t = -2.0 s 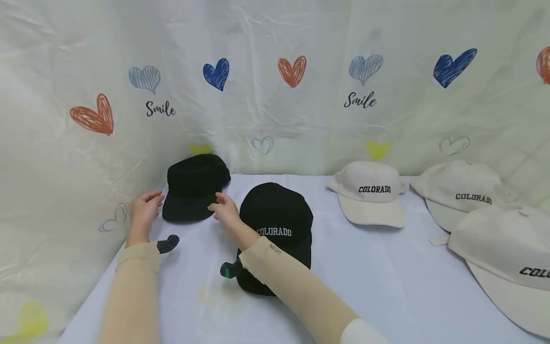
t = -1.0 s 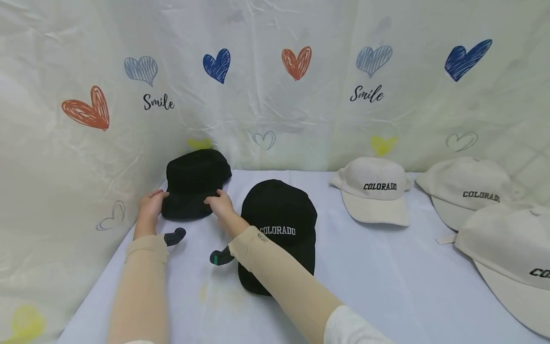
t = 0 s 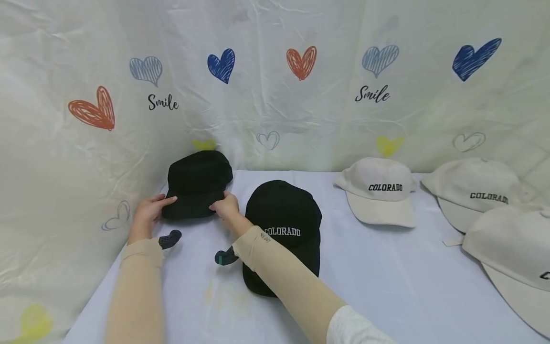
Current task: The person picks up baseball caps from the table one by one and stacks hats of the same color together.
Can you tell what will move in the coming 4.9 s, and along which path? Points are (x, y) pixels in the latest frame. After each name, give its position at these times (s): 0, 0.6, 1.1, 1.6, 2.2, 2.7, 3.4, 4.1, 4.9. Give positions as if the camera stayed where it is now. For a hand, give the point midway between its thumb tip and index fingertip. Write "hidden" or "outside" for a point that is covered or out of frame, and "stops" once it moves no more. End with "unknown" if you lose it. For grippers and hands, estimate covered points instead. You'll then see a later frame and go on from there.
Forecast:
plain black baseball cap: (197, 183) (193, 184) (191, 178) (192, 169) (196, 160) (210, 153) (232, 150) (254, 153) (270, 162)
left hand: (175, 196) (172, 201) (171, 194) (172, 185) (175, 177) (187, 171) (209, 169) (227, 173) (242, 181)
right hand: (224, 198) (219, 195) (219, 191) (221, 182) (229, 173) (244, 165) (270, 161) (293, 167) (311, 177)

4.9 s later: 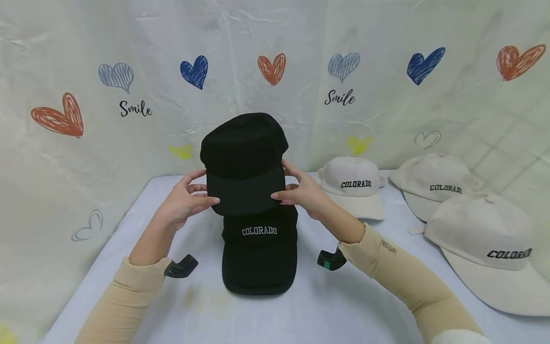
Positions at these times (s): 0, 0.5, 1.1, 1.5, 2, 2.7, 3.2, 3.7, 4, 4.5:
plain black baseball cap: (244, 163) (251, 170) (254, 179) (257, 183) (259, 187) (258, 191) (259, 195) (260, 199) (262, 200) (260, 204)
left hand: (218, 184) (224, 188) (229, 196) (231, 200) (234, 203) (233, 208) (234, 212) (235, 212) (235, 208) (232, 208)
right hand: (284, 176) (290, 184) (293, 193) (294, 196) (296, 201) (295, 205) (296, 208) (298, 213) (298, 215) (297, 218)

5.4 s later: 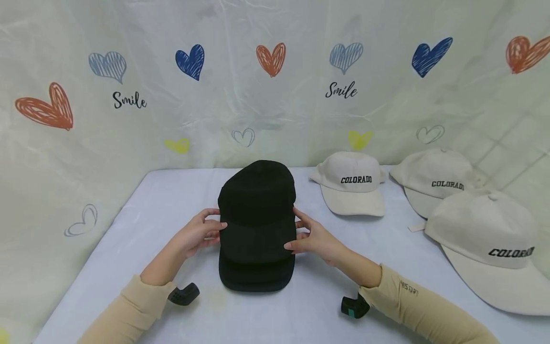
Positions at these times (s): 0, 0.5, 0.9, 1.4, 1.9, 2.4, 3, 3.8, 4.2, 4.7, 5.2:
plain black baseball cap: (257, 211) (258, 217) (258, 217) (258, 218) stops
left hand: (230, 217) (233, 223) (232, 224) (230, 219) (230, 220) (230, 223) (225, 220) (229, 199) (274, 202) (327, 193) (353, 207)
right hand: (296, 227) (297, 233) (299, 228) (302, 223) (300, 225) (301, 230) (307, 231) (333, 214) (357, 200) (378, 184) (388, 181)

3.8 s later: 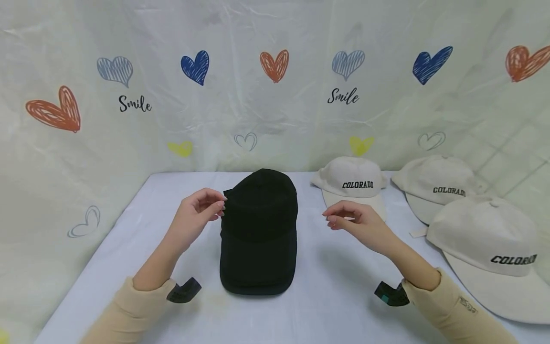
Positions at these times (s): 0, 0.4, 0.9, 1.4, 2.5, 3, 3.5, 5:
left hand: (231, 203) (276, 206) (329, 197) (354, 212) (335, 203) (334, 208) unknown
right hand: (335, 219) (359, 205) (380, 190) (389, 187) (391, 195) (386, 196) (385, 196) (388, 191)

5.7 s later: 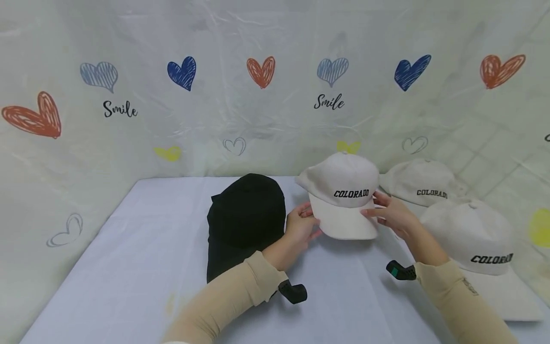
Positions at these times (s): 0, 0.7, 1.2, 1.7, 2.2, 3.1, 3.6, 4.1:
white Colorado baseball cap: (342, 194) (342, 210) (342, 219) (340, 225) (338, 230) (340, 236) stops
left hand: (324, 212) (323, 228) (322, 238) (320, 243) (319, 247) (320, 249) (319, 246) (319, 243)
right hand: (375, 200) (378, 214) (380, 223) (377, 230) (377, 234) (379, 239) stops

